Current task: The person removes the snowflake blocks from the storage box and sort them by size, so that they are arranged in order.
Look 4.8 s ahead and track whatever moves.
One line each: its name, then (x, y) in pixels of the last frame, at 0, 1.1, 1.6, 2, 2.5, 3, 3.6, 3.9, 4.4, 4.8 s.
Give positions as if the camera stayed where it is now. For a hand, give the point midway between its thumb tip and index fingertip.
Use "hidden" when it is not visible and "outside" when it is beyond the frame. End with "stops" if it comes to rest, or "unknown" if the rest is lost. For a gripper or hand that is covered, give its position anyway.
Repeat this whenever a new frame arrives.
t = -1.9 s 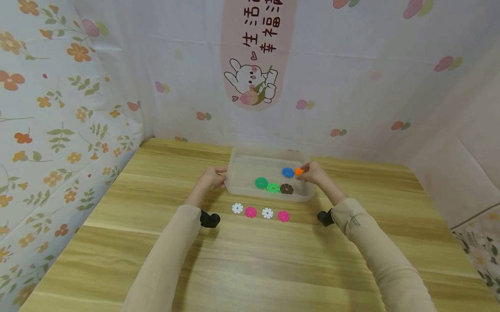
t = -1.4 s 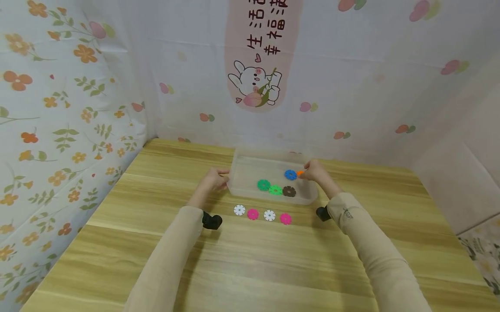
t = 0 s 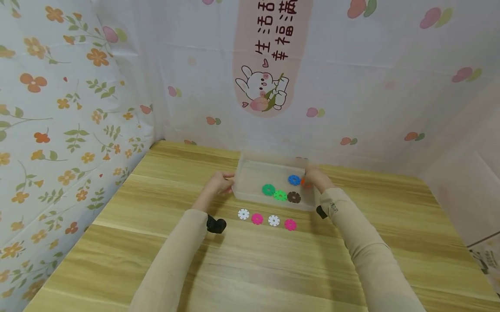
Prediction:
orange snowflake block: (304, 181) (306, 182) (309, 184) (311, 185) (313, 192) (311, 204) (307, 218) (307, 222) stops
right hand: (307, 182) (310, 182) (313, 183) (315, 185) (316, 192) (314, 204) (311, 217) (311, 220) (313, 219) (314, 211)

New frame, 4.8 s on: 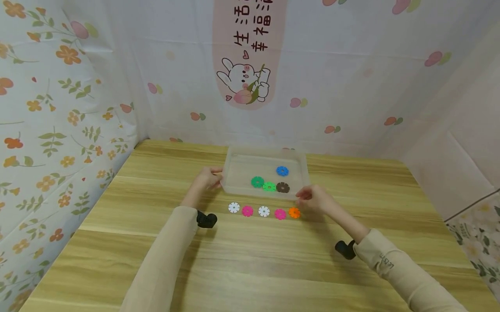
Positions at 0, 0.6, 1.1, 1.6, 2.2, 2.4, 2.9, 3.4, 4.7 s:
brown snowflake block: (283, 187) (283, 187) (283, 187) (283, 187) (282, 187) (282, 187) (281, 185) (281, 183) (254, 193)
right hand: (301, 201) (301, 188) (297, 184) (290, 184) (288, 189) (287, 189) (287, 184) (287, 181) (261, 190)

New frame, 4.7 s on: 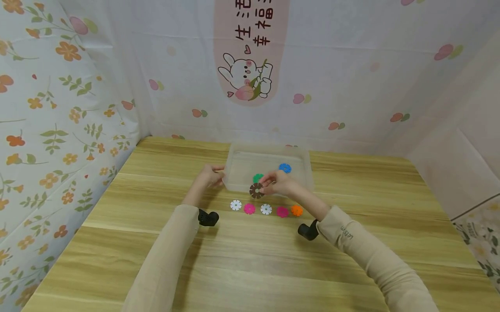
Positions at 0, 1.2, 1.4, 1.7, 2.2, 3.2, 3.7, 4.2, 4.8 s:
brown snowflake block: (256, 191) (236, 223) stops
right hand: (263, 188) (241, 219) (241, 218) (245, 214) (256, 199) (278, 174) (284, 168) (291, 165) (289, 167)

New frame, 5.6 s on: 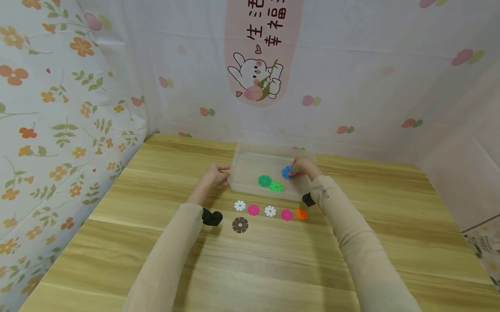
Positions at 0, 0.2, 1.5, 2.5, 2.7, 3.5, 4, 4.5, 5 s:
blue snowflake block: (288, 172) (288, 172) (281, 177) (265, 193) (262, 201) (259, 225) stops
right hand: (293, 170) (292, 172) (283, 175) (266, 190) (263, 199) (262, 222) (263, 205) (278, 181) (279, 186)

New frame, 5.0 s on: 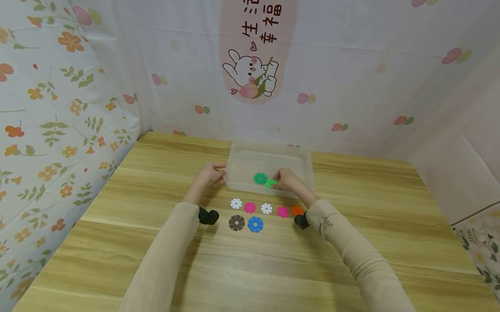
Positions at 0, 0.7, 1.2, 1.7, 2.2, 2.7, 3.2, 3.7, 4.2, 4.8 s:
light green snowflake block: (271, 183) (274, 183) (279, 181) (281, 180) (284, 180) (282, 181) (280, 180) (278, 182) (276, 194) (273, 214)
right hand: (274, 184) (277, 182) (281, 179) (284, 178) (287, 176) (285, 177) (283, 176) (281, 180) (278, 190) (276, 209)

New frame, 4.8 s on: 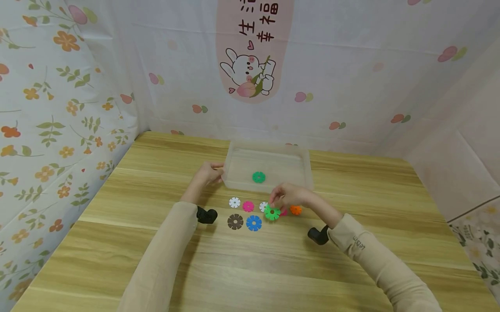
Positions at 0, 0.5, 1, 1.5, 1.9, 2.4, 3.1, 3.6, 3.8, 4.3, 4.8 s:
light green snowflake block: (272, 212) (272, 223) stops
right hand: (274, 208) (275, 218) (275, 219) (270, 208) (268, 194) (268, 180) (266, 173) (261, 178) (262, 179) (263, 178) (266, 177)

